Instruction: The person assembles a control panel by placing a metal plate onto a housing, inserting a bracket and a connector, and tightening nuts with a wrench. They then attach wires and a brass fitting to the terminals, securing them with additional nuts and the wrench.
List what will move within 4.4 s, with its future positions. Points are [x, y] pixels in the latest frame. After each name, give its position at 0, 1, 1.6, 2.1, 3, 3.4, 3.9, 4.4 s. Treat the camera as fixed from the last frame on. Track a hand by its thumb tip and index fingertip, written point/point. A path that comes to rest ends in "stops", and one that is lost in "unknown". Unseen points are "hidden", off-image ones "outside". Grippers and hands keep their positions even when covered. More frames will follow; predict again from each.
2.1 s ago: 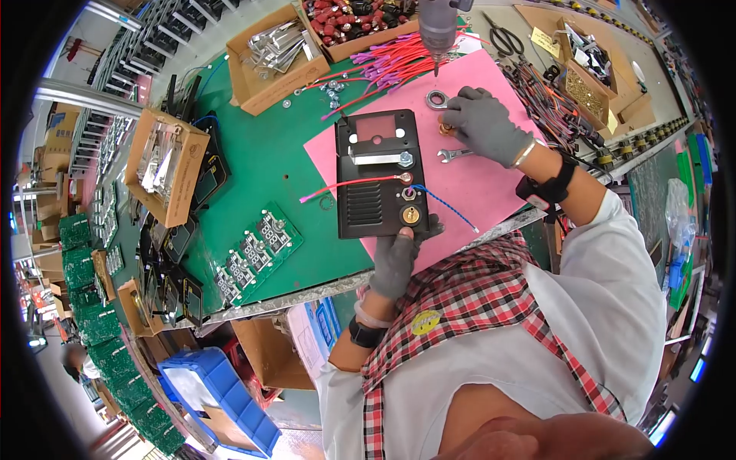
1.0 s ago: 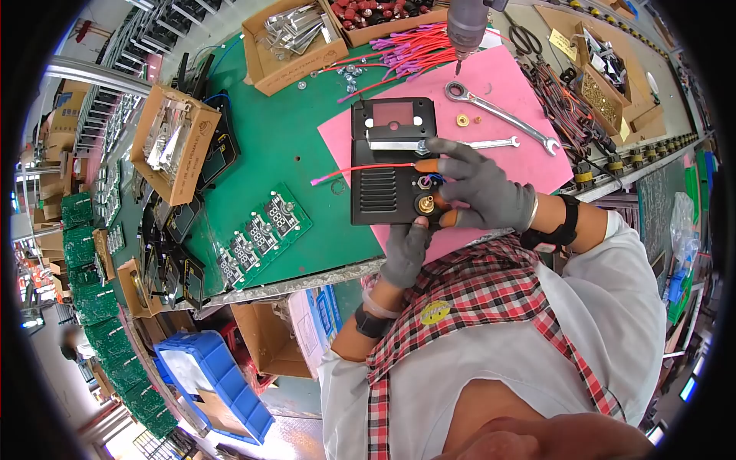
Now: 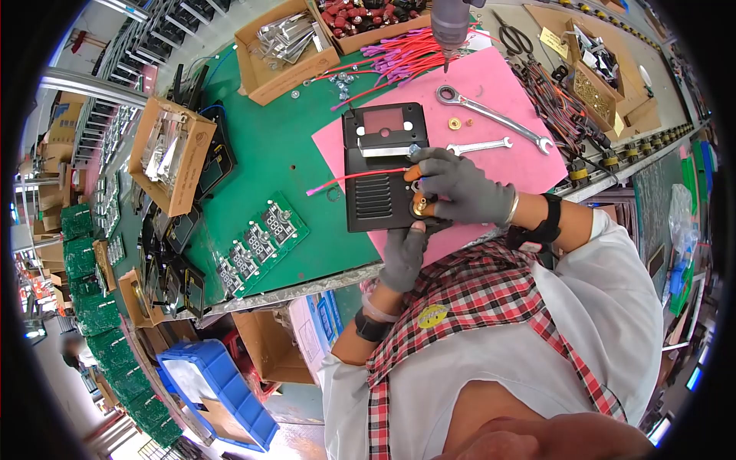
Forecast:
large ratcheting wrench: [496, 117] [496, 114] [515, 141] [480, 165] [483, 189] [489, 190] [487, 205] [524, 103]
large brass nut: [421, 206] [432, 201] [432, 201] [432, 201] [431, 194] [431, 198] stops
left hand: [417, 220]/[423, 202] [327, 214]/[384, 197] [385, 212]/[380, 200] [381, 208]/[370, 189] [363, 196]/[362, 188] [363, 196]/[363, 195] [365, 193]/[365, 183] [167, 196]/[168, 197]
right hand: [427, 209]/[422, 193] [500, 123]/[496, 112] [519, 148]/[503, 130] [466, 176]/[474, 162] [473, 194]/[475, 190] [475, 193]/[476, 185] [479, 206]/[479, 200] [530, 115]/[527, 98]

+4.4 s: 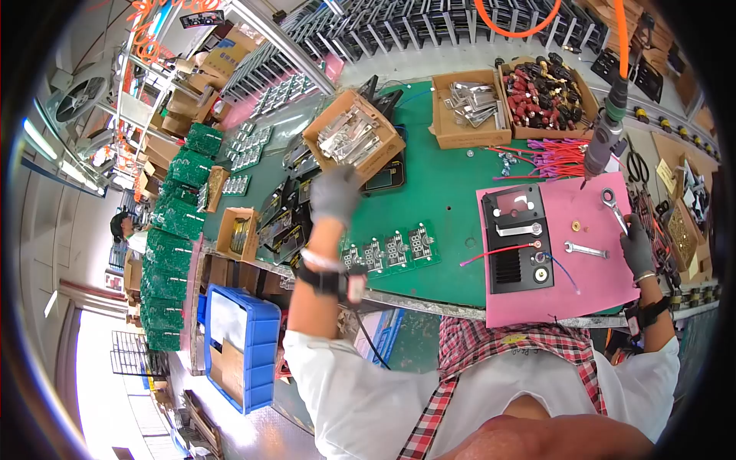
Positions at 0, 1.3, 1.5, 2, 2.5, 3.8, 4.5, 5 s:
flat metal strip bracket: hidden [552, 233] [561, 252] [550, 257] [542, 262] [537, 263] [557, 260] [551, 256]
flat brass washer: [575, 225] [574, 218] [575, 219] [546, 268] stops
small brass bolt: [584, 228] [584, 228] [584, 228] [584, 228] [584, 228] [584, 228] [584, 228] [574, 240]
left hand: [358, 174]/[354, 175] [495, 256]/[500, 256] [505, 273]/[509, 268] [506, 277]/[507, 275] [508, 280]/[510, 277] [506, 282]/[508, 278] [509, 282]/[512, 267] [507, 282]/[506, 267]
right hand: [624, 236]/[627, 221] [576, 232]/[575, 222] [578, 228]/[576, 220] [555, 274]/[548, 264] [562, 260]/[559, 246] [552, 282]/[551, 264] [551, 278]/[557, 260] [577, 246]/[574, 238]

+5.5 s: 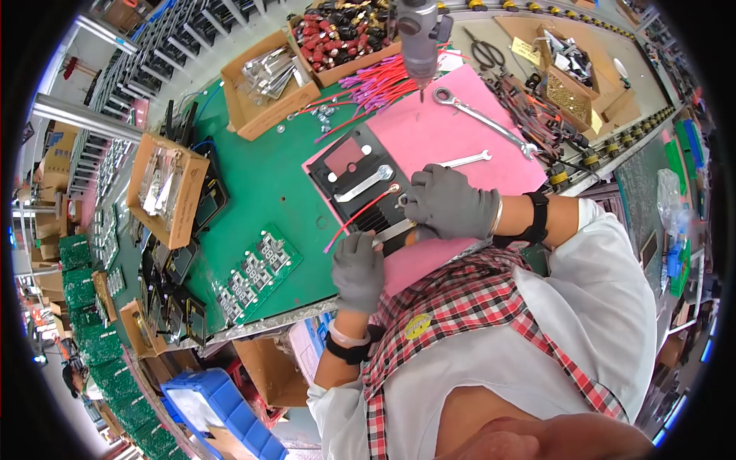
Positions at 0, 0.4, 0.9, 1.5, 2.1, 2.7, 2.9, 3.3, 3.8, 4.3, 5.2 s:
large ratcheting wrench: [486, 121] [486, 121] [486, 121] [486, 121] [490, 112] [467, 186] [476, 193] [471, 180] [470, 173] [477, 213] [459, 198]
flat metal strip bracket: [393, 230] [446, 231] [454, 231] [392, 225] [392, 225] [392, 225] [392, 225] [392, 225] [392, 225] [405, 226] [395, 230]
left hand: [377, 245]/[372, 236] [380, 249]/[373, 240] [382, 248]/[374, 238] [371, 244]/[361, 238] [359, 233]/[349, 231] [398, 243]/[374, 215] [406, 244]/[378, 209] [402, 235]/[385, 214] [392, 226]/[386, 211] [412, 252]/[383, 231] [413, 252]/[379, 226]
right hand: [421, 231]/[415, 212] [425, 241]/[421, 217] [421, 233]/[416, 207] [430, 201]/[426, 188] [479, 111]/[478, 99] [448, 197]/[444, 200] [450, 205]/[448, 205] [446, 201]/[441, 198] [446, 196]/[439, 192] [450, 216]/[448, 213] [437, 219]/[420, 203]

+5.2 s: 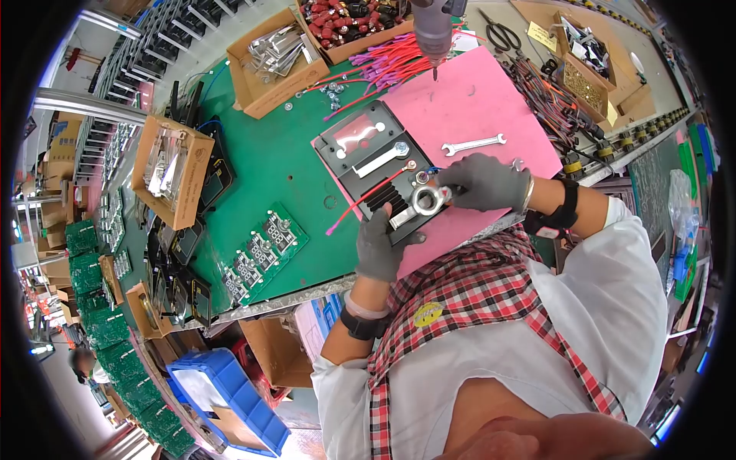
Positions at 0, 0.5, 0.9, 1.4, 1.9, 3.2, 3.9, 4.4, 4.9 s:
black control panel housing with red and blue wires: [381, 169] [381, 170] [384, 170] [385, 168] [388, 167] [305, 145] [242, 102] stops
large ratcheting wrench: [474, 183] [476, 183] [503, 163] [492, 174] [489, 215] [483, 107] stops
flat metal strip bracket: [407, 215] [408, 215] [416, 210] [415, 208] [422, 211] [331, 180] [246, 132] [257, 141] [257, 141]
small brass bolt: hidden hidden [437, 194] [439, 194] [442, 202] [355, 164] [266, 121] [276, 135] [276, 135]
left hand: [423, 236]/[390, 207] [419, 225]/[397, 212] [431, 232]/[399, 204] [426, 233]/[393, 205] [430, 224]/[402, 212] [343, 209]/[307, 178] [258, 150]/[239, 150] [274, 173]/[269, 161] [142, 312]/[141, 313]
right hand: [449, 203]/[432, 185] [445, 202]/[438, 182] [470, 178]/[465, 161] [463, 195]/[466, 184] [465, 211]/[470, 206] [481, 147]/[476, 136] [480, 149]/[475, 134] [484, 150]/[476, 137] [489, 148]/[476, 134]

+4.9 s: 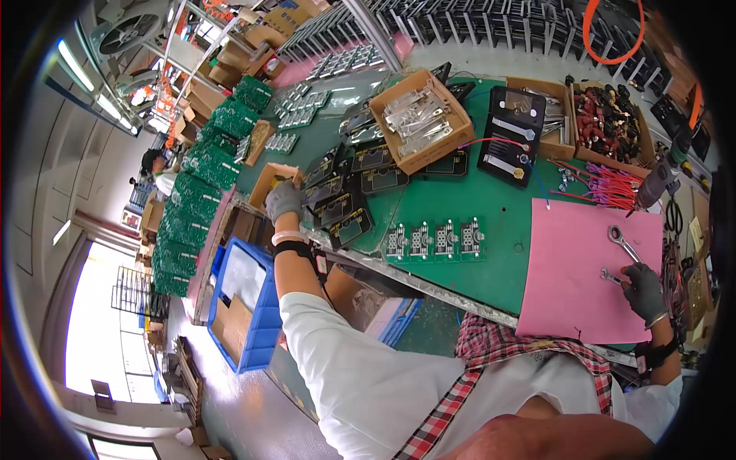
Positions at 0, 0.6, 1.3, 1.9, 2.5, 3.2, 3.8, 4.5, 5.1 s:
black control panel housing with blue wire: [321, 168] [324, 153] [266, 90] [572, 279] stops
flat metal strip bracket: hidden hidden hidden hidden hidden hidden [592, 259] [585, 275] [580, 276]
left hand: [297, 188]/[292, 187] [319, 169]/[317, 170] [230, 135]/[232, 132] [597, 234]/[592, 232] [566, 120]/[564, 114] [568, 113]/[559, 102] [577, 256]/[582, 250] [574, 273]/[576, 268] [571, 278]/[575, 274]
right hand: [627, 288]/[627, 274] [618, 289]/[618, 279] [622, 281]/[623, 268] [598, 302]/[600, 272] [665, 205]/[663, 201] [574, 187]/[570, 183] [652, 260]/[648, 251] [601, 291]/[604, 282] [605, 288]/[606, 284]

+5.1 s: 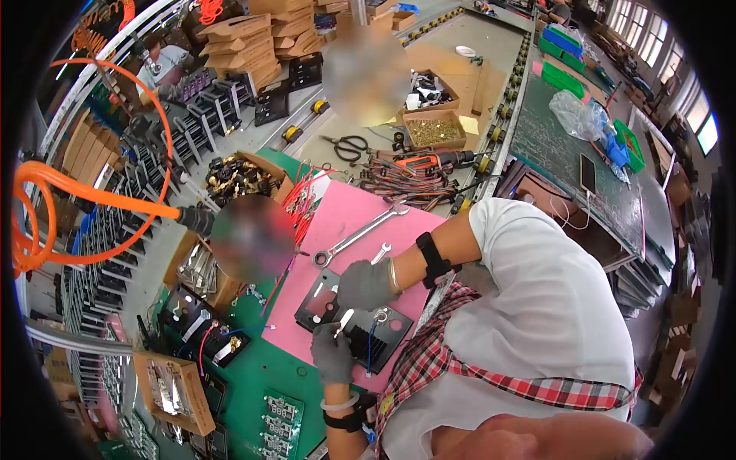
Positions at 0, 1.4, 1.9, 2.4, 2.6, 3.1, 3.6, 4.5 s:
flat metal strip bracket: [344, 322] [347, 313] [346, 314] [348, 314] [347, 314] [345, 317] [327, 323] [315, 335]
grey pneumatic screwdriver: [247, 236] [325, 290] [330, 287] [330, 288] [341, 278] [291, 232] [272, 197] [288, 215]
silver bolt: hidden [320, 335] [320, 335] [306, 340] [296, 342] stops
left hand: [341, 334]/[339, 327] [337, 332]/[336, 324] [337, 332]/[335, 324] [338, 330]/[335, 324] [339, 332]/[336, 325] [338, 336]/[334, 329] [322, 341]/[318, 335] [340, 341]/[315, 330]
right hand: [362, 302]/[360, 298] [332, 325]/[294, 280] [330, 318]/[297, 297] [331, 322]/[307, 307] [338, 317]/[318, 303] [298, 290]/[272, 249] [285, 185]/[274, 177] [327, 204]/[325, 207]

